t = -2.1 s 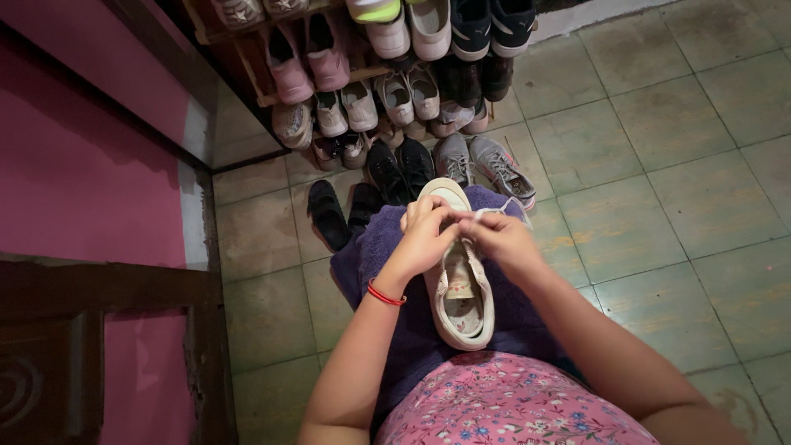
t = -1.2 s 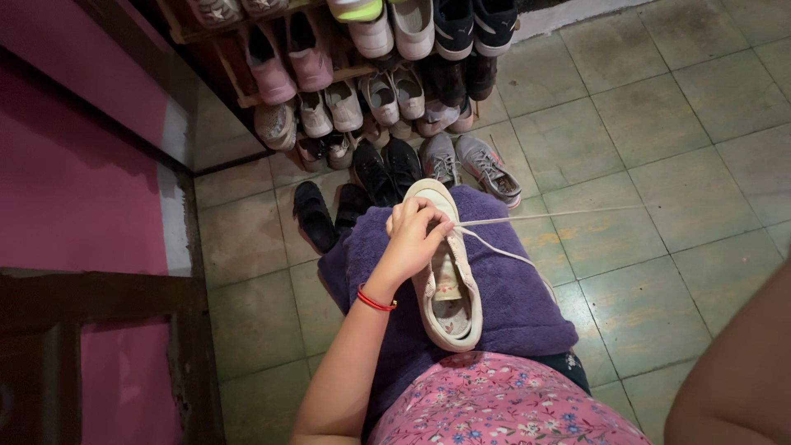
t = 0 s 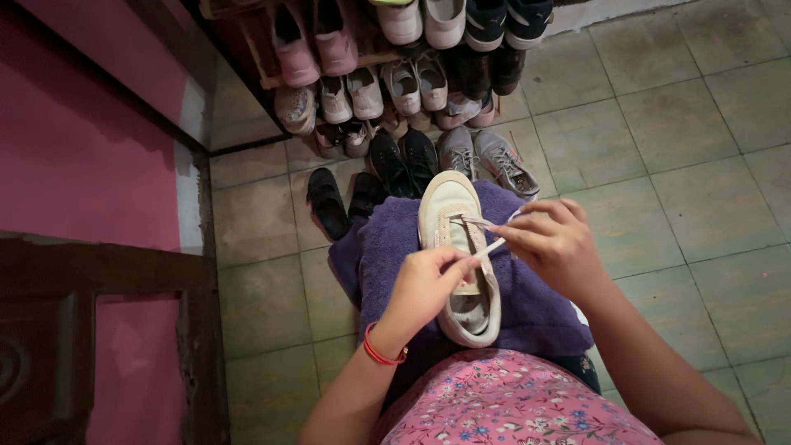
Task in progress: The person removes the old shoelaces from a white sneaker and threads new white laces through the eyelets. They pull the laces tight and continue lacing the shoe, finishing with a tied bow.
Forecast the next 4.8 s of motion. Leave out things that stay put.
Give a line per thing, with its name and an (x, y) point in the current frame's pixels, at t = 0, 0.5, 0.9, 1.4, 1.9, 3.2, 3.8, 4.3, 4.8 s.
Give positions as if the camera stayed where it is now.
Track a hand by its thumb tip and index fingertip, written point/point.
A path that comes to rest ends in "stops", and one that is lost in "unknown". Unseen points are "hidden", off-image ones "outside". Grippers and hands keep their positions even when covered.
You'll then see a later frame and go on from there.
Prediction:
white shoelace: (487, 242) (475, 240) (463, 235) (456, 230) (453, 228) (451, 226) stops
left hand: (473, 261)/(474, 266) (470, 244)/(467, 247) (457, 234)/(443, 246) (458, 243)/(434, 241) (442, 236)/(435, 243) (436, 228)/(431, 233) (439, 230)/(440, 209) stops
right hand: (505, 246)/(494, 228) (473, 238)/(463, 237) (462, 244)/(463, 243) (463, 236)/(464, 227) (461, 235)/(463, 229) (457, 233)/(458, 227) (453, 236)/(451, 227) stops

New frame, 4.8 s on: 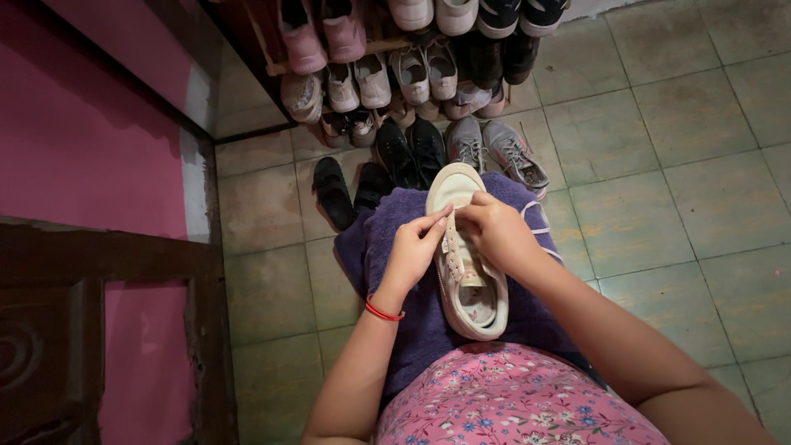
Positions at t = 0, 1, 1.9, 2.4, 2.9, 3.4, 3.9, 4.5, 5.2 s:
white shoelace: (454, 215) (498, 229) (445, 221) (471, 220) (446, 222) (443, 224) (472, 216) (447, 224) (435, 232)
left hand: (444, 221)/(451, 207) (436, 214)/(444, 219) (305, 278)/(312, 284) (456, 227)/(438, 229) (355, 249)/(348, 267) (299, 303)/(301, 314) (437, 223)/(422, 223) (406, 246)/(396, 262) (322, 310)/(333, 336)
right hand: (463, 227)/(458, 217) (462, 224)/(466, 218) (465, 207)/(463, 215) (465, 211)/(463, 213) (465, 212)/(465, 218) (468, 202)/(465, 209) (457, 201)/(456, 209) (458, 213)/(467, 217) (468, 213)/(466, 202)

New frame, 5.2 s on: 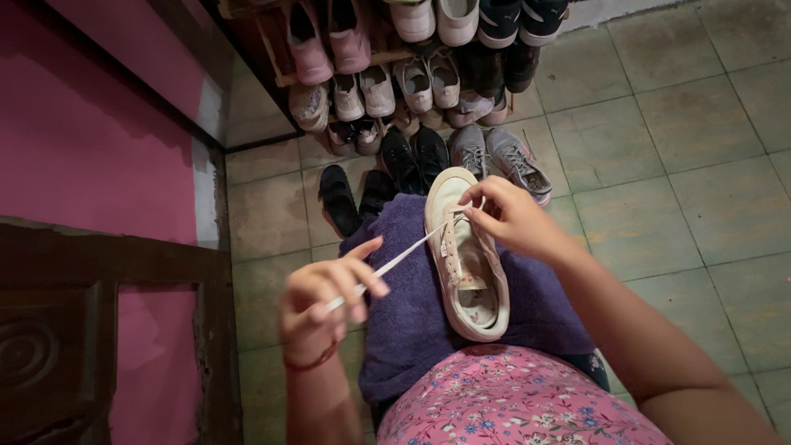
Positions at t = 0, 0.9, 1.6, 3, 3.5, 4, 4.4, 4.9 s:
white shoelace: (435, 231) (440, 230) (500, 245) (488, 264) (472, 298) (471, 341) (467, 275) (441, 244)
left hand: (324, 305)/(335, 332) (348, 386)/(380, 378) (454, 272)/(472, 262) (442, 271)/(442, 271) (418, 349)/(423, 340) (438, 347)/(439, 337) (369, 281)/(373, 283) (503, 258)/(508, 251)
right hand: (468, 214)/(467, 203) (501, 229)/(493, 216) (550, 315)/(532, 315) unknown

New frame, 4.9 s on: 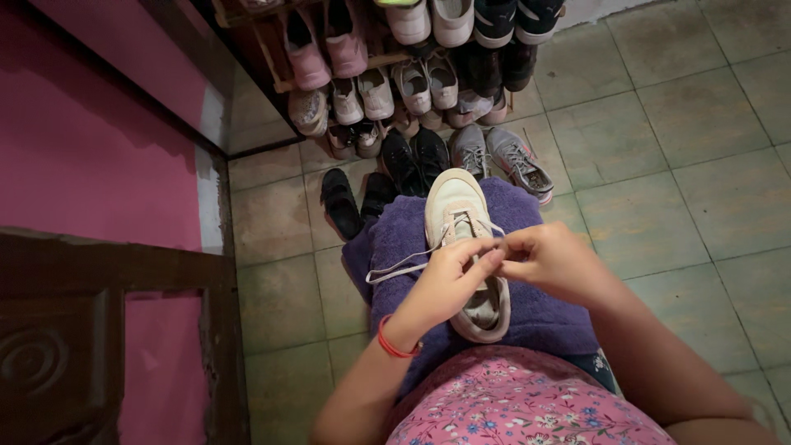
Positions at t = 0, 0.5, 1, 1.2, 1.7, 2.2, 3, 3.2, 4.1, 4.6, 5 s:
white shoelace: (439, 246) (454, 237) (466, 232) (467, 232) (471, 230) (471, 228) (474, 226) (475, 224) (496, 221) (497, 221) (501, 225)
left hand: (500, 259)/(505, 251) (484, 262)/(484, 258) (465, 234)/(459, 235) (466, 237)/(461, 237) (468, 234)/(463, 234) (470, 234)/(465, 234) (472, 232)/(470, 227) (472, 232)/(469, 226) (470, 227)/(467, 227) (468, 226)/(470, 235) (463, 220)/(463, 233)
right hand: (496, 267)/(499, 259) (494, 261)/(492, 259) (477, 247)/(492, 233) (486, 242)/(492, 233) (492, 238)/(491, 232) (490, 240)/(489, 231) (488, 230)/(487, 228) (489, 228)/(485, 223) (536, 206)/(531, 207) (625, 177)/(617, 183) (774, 208)/(766, 213)

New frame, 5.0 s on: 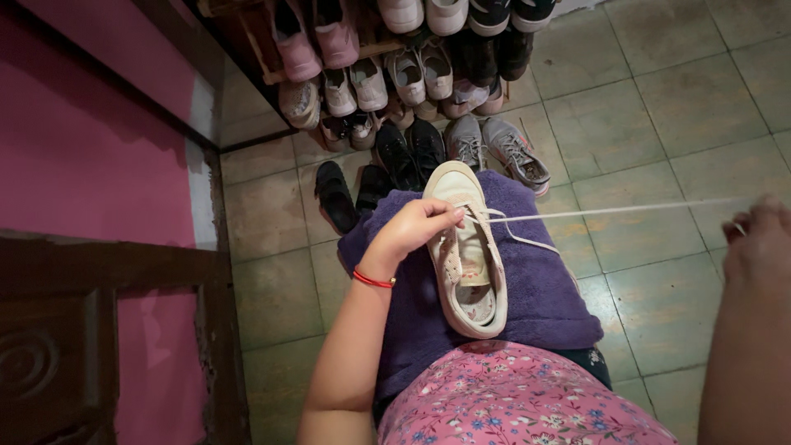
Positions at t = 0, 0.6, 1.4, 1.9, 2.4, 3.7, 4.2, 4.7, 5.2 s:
white shoelace: (497, 220) (494, 227) (479, 220) (502, 224) (504, 229) (473, 209) (500, 208) (500, 212) (501, 217)
left hand: (460, 216)/(460, 229) (457, 207)/(461, 219) (445, 197)/(457, 211) (453, 202)/(463, 199) (495, 245)/(443, 172) (461, 244)/(435, 198) stops
right hand: (766, 200)/(758, 205) (632, 288)/(633, 298) (489, 229)/(494, 238) (551, 223)/(550, 238) (544, 236)/(548, 252) (483, 212)/(477, 203) (746, 129)/(725, 136) unknown

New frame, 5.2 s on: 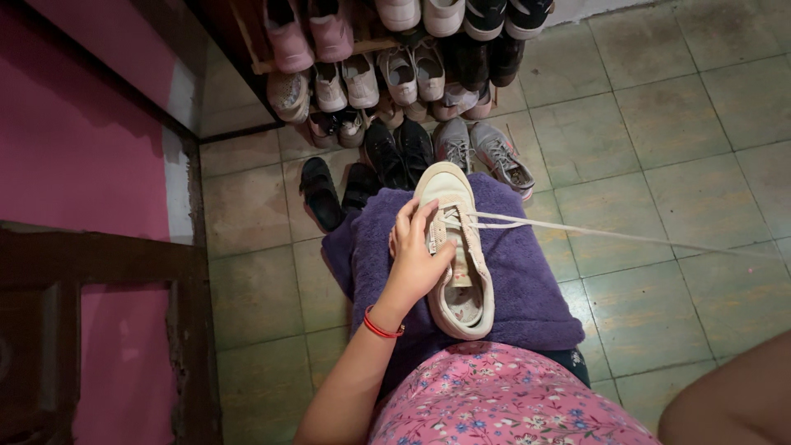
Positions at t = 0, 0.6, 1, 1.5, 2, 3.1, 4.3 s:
white shoelace: (494, 219) (477, 225) (474, 227) (453, 230) (449, 230) stops
left hand: (453, 242)/(435, 202) (467, 253)/(472, 256) (462, 257)/(460, 262) (458, 249)/(434, 246) (440, 245)/(433, 250) (445, 244)/(432, 247) (424, 226)/(424, 233)
right hand: (759, 176)/(769, 168) (486, 257)/(477, 242) (479, 258)/(471, 251) (460, 238)/(463, 231) (456, 237)/(458, 231) stops

